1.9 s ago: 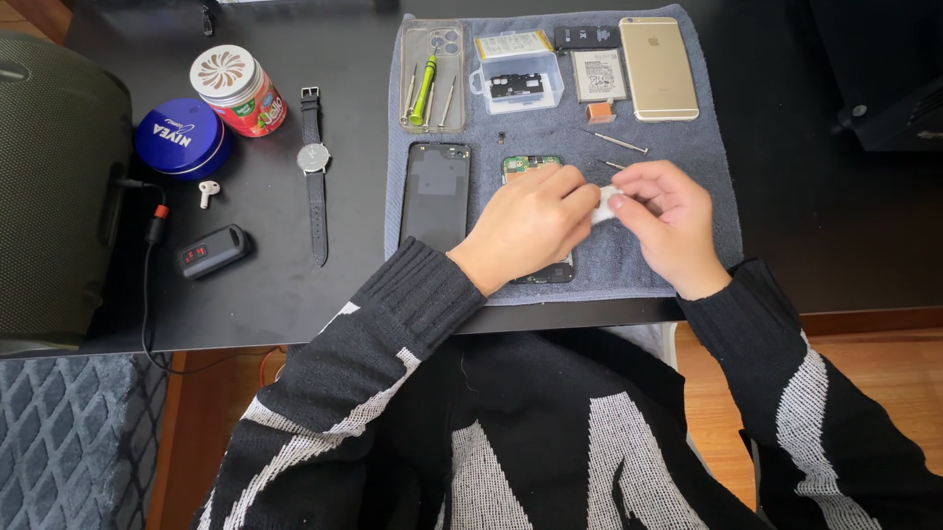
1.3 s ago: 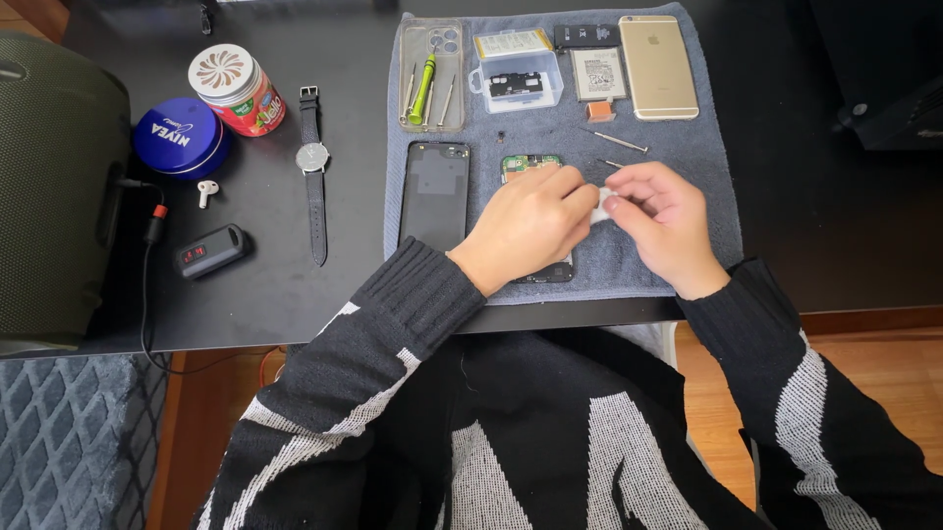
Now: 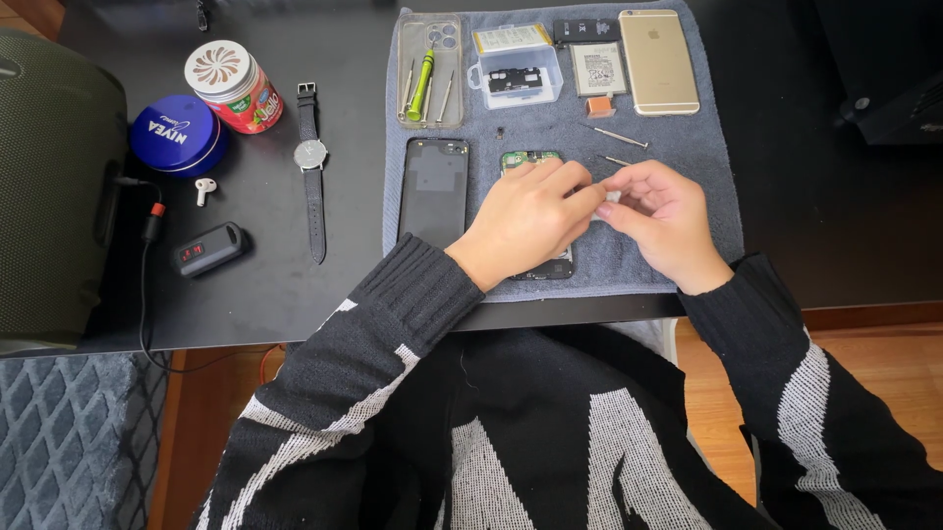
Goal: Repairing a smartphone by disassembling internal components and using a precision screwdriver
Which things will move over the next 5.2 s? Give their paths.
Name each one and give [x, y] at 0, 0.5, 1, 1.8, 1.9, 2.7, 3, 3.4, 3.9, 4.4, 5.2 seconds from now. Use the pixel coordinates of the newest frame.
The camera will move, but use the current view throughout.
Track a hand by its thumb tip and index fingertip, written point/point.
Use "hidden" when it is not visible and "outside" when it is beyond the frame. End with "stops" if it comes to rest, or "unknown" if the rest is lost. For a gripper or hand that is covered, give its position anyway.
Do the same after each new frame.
left hand: [591, 204]/[593, 198] [589, 202]/[593, 198] [588, 202]/[595, 197] [556, 163]/[574, 154] [546, 153]/[565, 141] [498, 151]/[516, 140] [501, 159]/[509, 154] [505, 166]/[507, 168] [505, 168]/[512, 162] [502, 168]/[505, 173] [496, 163]/[509, 166]
right hand: [600, 210]/[611, 185] [603, 210]/[614, 187] [600, 209]/[609, 183] [608, 200]/[609, 180] [607, 202]/[608, 177] [602, 213]/[605, 183] [598, 218]/[598, 183] [594, 220]/[596, 185] stops

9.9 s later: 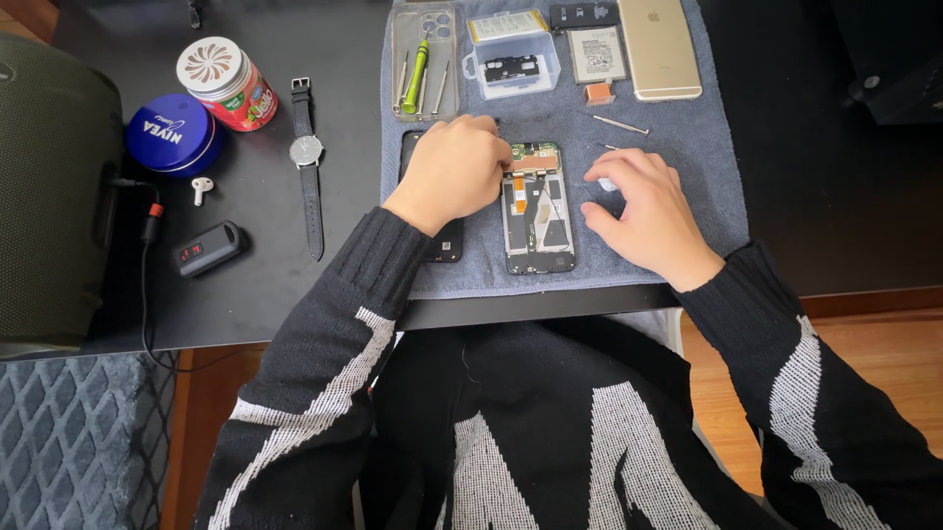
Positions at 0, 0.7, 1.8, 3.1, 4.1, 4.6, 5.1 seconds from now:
small white cleaning wipe: [607, 184] [607, 184] [608, 184] [610, 184] [612, 182] [602, 203] [603, 198]
tiny black phone component with connector: [498, 121] [498, 121] [498, 121] hidden [599, 195] hidden hidden
left hand: [490, 161]/[503, 168] [490, 159]/[496, 171] [486, 164]/[502, 172] [489, 139]/[496, 120] [591, 200]/[594, 193] [591, 214]/[588, 208] [591, 205]/[586, 204]
right hand: [589, 211]/[589, 182] [590, 212]/[590, 182] [590, 211]/[589, 184] [602, 200]/[603, 179] [603, 196]/[600, 185] [606, 197]/[586, 197] [604, 189]/[590, 205]

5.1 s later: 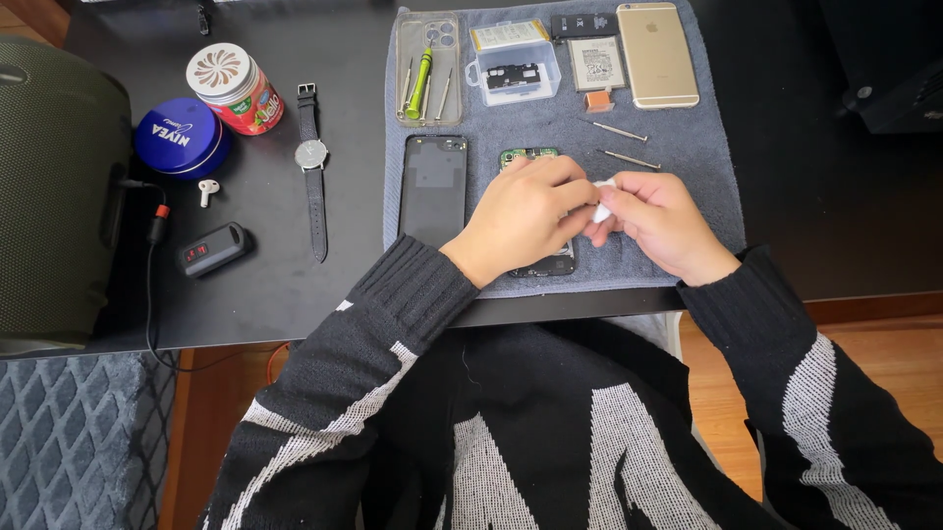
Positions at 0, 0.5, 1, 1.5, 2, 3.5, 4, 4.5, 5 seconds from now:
right hand: [604, 193]/[590, 208] [593, 206]/[585, 208] [597, 198]/[591, 208] [595, 199]/[587, 191] [593, 208]/[592, 197] [592, 207]/[594, 201] [590, 209]/[594, 200] [591, 206]/[594, 200] [601, 193]/[598, 192]

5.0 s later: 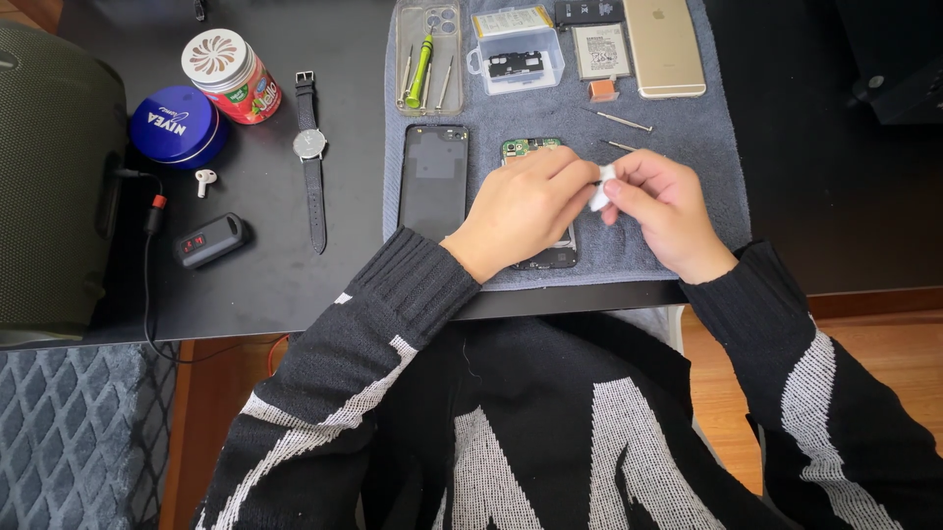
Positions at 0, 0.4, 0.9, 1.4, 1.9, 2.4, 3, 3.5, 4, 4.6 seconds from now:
left hand: [587, 188]/[588, 183] [589, 192]/[584, 188] [586, 195]/[583, 187] [589, 194]/[590, 182] [591, 200]/[593, 184] [593, 195]/[598, 187] [592, 195]/[587, 196] [594, 193]/[589, 193] [587, 194]/[585, 198] [583, 197]/[580, 202]
right hand: [605, 185]/[602, 184] [601, 192]/[593, 178] [597, 193]/[591, 185] [595, 203]/[592, 183] [598, 198]/[592, 190] [600, 195]/[594, 190] [609, 191]/[596, 186] [603, 198]/[600, 193] [610, 193]/[598, 188] [612, 190]/[602, 190]

